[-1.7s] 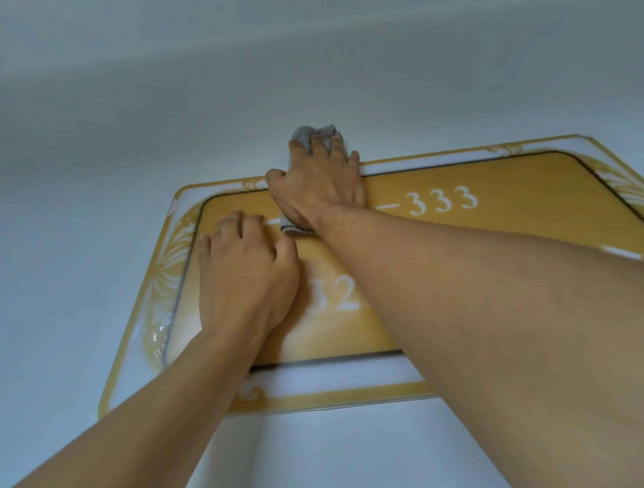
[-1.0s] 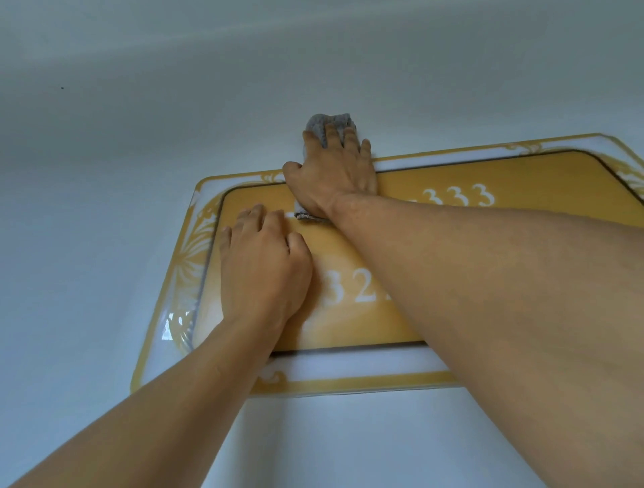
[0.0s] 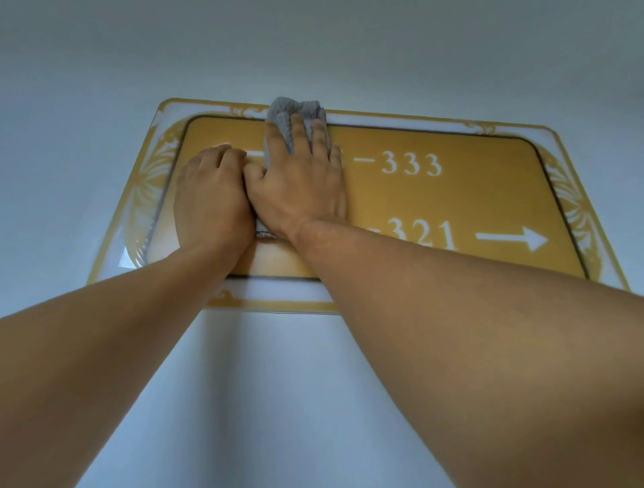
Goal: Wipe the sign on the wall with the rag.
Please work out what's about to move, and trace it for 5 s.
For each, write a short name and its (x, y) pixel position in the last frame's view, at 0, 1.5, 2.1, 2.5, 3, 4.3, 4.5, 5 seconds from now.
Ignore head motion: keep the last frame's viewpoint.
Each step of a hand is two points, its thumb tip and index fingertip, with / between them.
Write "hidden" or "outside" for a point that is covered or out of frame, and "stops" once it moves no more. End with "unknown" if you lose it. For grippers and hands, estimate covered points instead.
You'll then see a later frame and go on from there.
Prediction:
gray cleaning rag: (294, 167) (299, 267) (287, 258) (269, 231) (262, 190) (257, 153) (252, 137) (243, 118)
left hand: (243, 178)/(239, 158) (227, 213)/(231, 175) (219, 207)/(230, 179) (216, 207)/(228, 180) (205, 199)/(211, 187) (198, 175)/(200, 176) (197, 167)/(202, 168) (168, 159)/(168, 142)
right hand: (255, 161)/(274, 120) (259, 269)/(279, 210) (236, 247)/(268, 194) (231, 225)/(249, 167) (217, 174)/(244, 130) (220, 134)/(237, 95) (215, 116)/(236, 82) (201, 95)/(233, 69)

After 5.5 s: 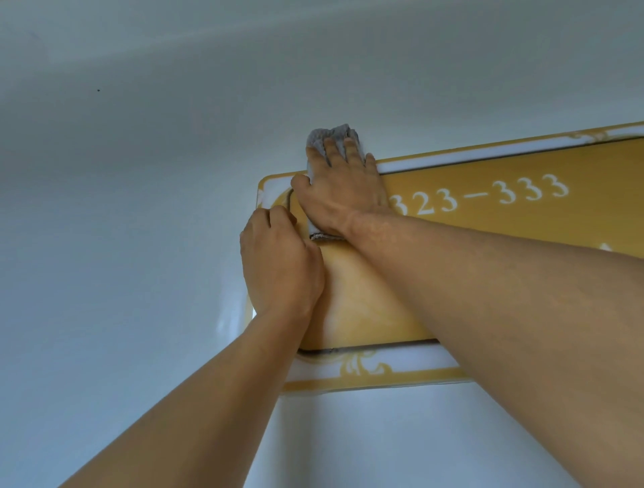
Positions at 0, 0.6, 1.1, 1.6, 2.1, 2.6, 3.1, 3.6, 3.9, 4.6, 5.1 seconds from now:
gray cleaning rag: (334, 182) (332, 212) (327, 272) (338, 320) (340, 342) (338, 329) (318, 254) (282, 200) (272, 190) (270, 192) (262, 208)
left hand: (287, 239)/(290, 226) (285, 247)/(289, 236) (276, 280)/(273, 243) (231, 302)/(227, 269) (224, 303)/(237, 279) (192, 299)/(214, 279) (211, 260)/(205, 256) (209, 230)/(194, 210) (207, 234)/(194, 208) (211, 234)/(193, 207) (203, 243)/(188, 213)
right hand: (302, 173)/(315, 142) (302, 205)/(303, 170) (295, 277)/(298, 223) (306, 326)/(307, 263) (309, 351)/(306, 278) (299, 344)/(299, 268) (272, 252)/(287, 198) (242, 192)/(263, 157) (230, 181)/(252, 148) (229, 187)/(250, 150) (222, 206)/(239, 165)

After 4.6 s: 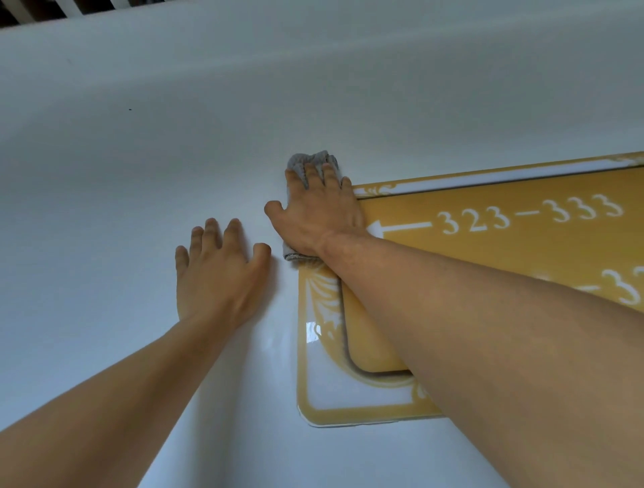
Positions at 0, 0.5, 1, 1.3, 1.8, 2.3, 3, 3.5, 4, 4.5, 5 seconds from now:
gray cleaning rag: (312, 206) (306, 222) (302, 255) (298, 277) (299, 322) (310, 366) (388, 343) (572, 278) outside outside outside
left hand: (256, 246)/(234, 219) (248, 255)/(229, 225) (237, 286)/(218, 251) (228, 305)/(212, 264) (215, 347)/(200, 297) (196, 405)/(179, 342) (393, 361)/(379, 290) outside/(565, 221) outside outside outside
right hand: (275, 200)/(293, 165) (268, 218)/(283, 179) (260, 255)/(274, 206) (255, 279)/(269, 224) (253, 335)/(263, 264) (281, 389)/(262, 305) (355, 370)/(343, 284) (536, 307)/(526, 224) outside outside outside

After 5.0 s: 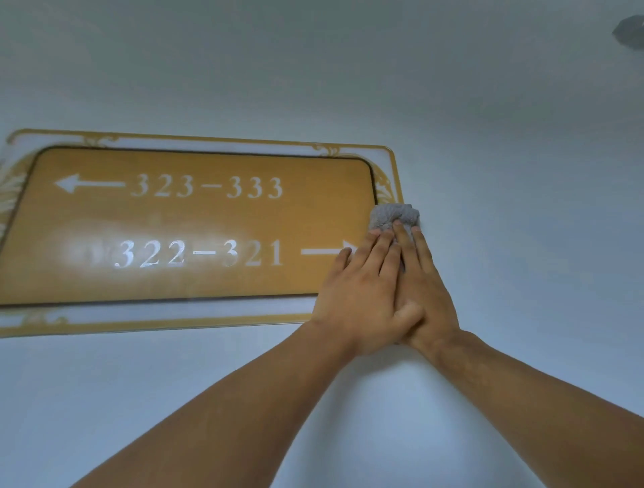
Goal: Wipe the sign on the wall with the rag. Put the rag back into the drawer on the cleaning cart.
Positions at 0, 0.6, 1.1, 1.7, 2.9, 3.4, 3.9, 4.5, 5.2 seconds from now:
gray cleaning rag: (395, 272) (350, 301) (190, 301) (129, 323) (195, 338) (350, 362) outside hidden hidden
left hand: (410, 297)/(397, 240) (291, 284)/(301, 285) (178, 244)/(190, 241) (117, 235)/(100, 233) (137, 271)/(127, 266) (290, 266)/(280, 270) outside unknown
right hand: (367, 283)/(379, 229) (340, 303)/(340, 252) (172, 307)/(182, 245) (140, 234)/(138, 228) (189, 228)/(215, 205) (389, 269)/(424, 272) outside unknown

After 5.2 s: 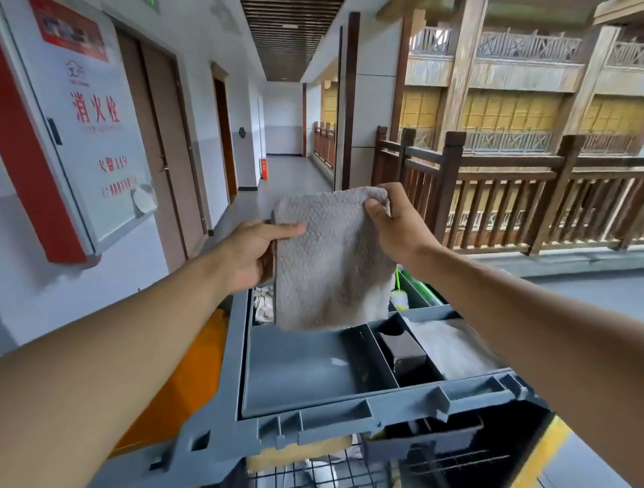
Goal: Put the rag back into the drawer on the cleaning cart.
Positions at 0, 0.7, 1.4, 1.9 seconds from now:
gray cleaning rag: (332, 259) (327, 351) (316, 373) (318, 374)
left hand: (307, 232)/(310, 226) (301, 317)/(311, 328) (285, 336)/(272, 341) (284, 347)/(274, 339)
right hand: (372, 197)/(373, 197) (346, 304)/(349, 307) (334, 331)/(339, 333) (335, 335)/(346, 351)

